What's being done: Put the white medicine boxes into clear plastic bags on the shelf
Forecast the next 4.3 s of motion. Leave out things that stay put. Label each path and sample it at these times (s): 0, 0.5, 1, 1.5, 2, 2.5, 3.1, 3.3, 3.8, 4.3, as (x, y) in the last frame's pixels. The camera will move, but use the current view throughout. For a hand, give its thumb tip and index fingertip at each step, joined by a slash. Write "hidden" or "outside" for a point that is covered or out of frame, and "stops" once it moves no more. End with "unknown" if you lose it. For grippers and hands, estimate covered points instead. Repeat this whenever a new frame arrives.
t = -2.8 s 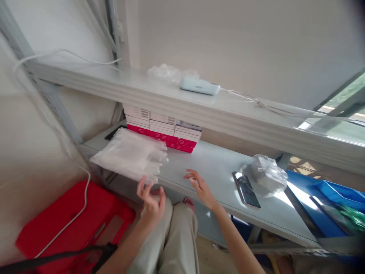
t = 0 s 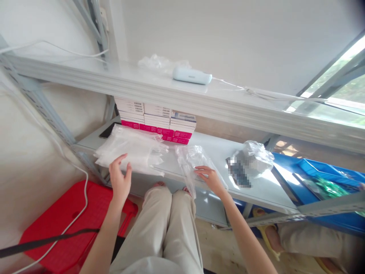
clear plastic bag: (194, 164) (195, 165) (195, 164) (197, 164) (196, 162) (198, 170) (208, 176) (208, 173) (200, 169) (198, 163)
left hand: (129, 162)/(126, 154) (136, 134)/(137, 135) (135, 126)/(136, 127) (135, 126)/(136, 124) (156, 138)/(158, 137) (191, 171)/(189, 172) (187, 169)/(185, 167) (183, 172)/(174, 161) (198, 170)/(203, 167) (195, 163)/(200, 154)
right hand: (198, 173)/(193, 172) (198, 173)/(196, 175) (204, 170)/(198, 169) (202, 169)/(198, 169) (206, 162)/(203, 162) (212, 169)/(209, 169) (239, 170)/(236, 167) (238, 169)/(233, 166) (209, 164)/(210, 159) (209, 173)/(204, 168)

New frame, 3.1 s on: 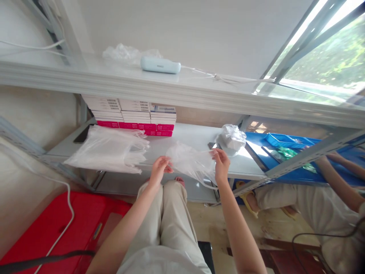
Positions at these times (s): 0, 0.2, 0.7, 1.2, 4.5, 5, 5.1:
clear plastic bag: (190, 161) (190, 159) (183, 157) (180, 151) (171, 150) stops
stack of white medicine boxes: (163, 110) (163, 110) (163, 110) (163, 110) (167, 116) (176, 125) (178, 127)
left hand: (170, 159)/(169, 158) (166, 162)/(157, 153) (181, 158)/(186, 155) (180, 152)/(183, 143) (163, 119)/(164, 118) unknown
right hand: (216, 151)/(213, 150) (215, 151)/(211, 149) (190, 151)/(191, 146) (189, 158)/(185, 155) unknown

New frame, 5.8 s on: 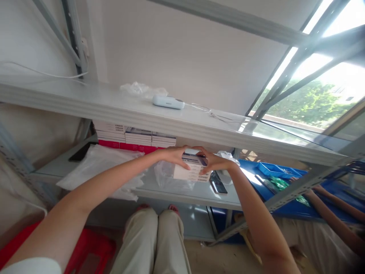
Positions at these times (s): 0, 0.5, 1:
stack of white medicine boxes: (191, 166) (179, 166) (178, 173)
left hand: (190, 170)/(195, 149) (178, 175)/(182, 154) (168, 181)/(167, 157)
right hand: (201, 175)/(193, 147) (184, 178)/(182, 154) (194, 180)/(194, 173)

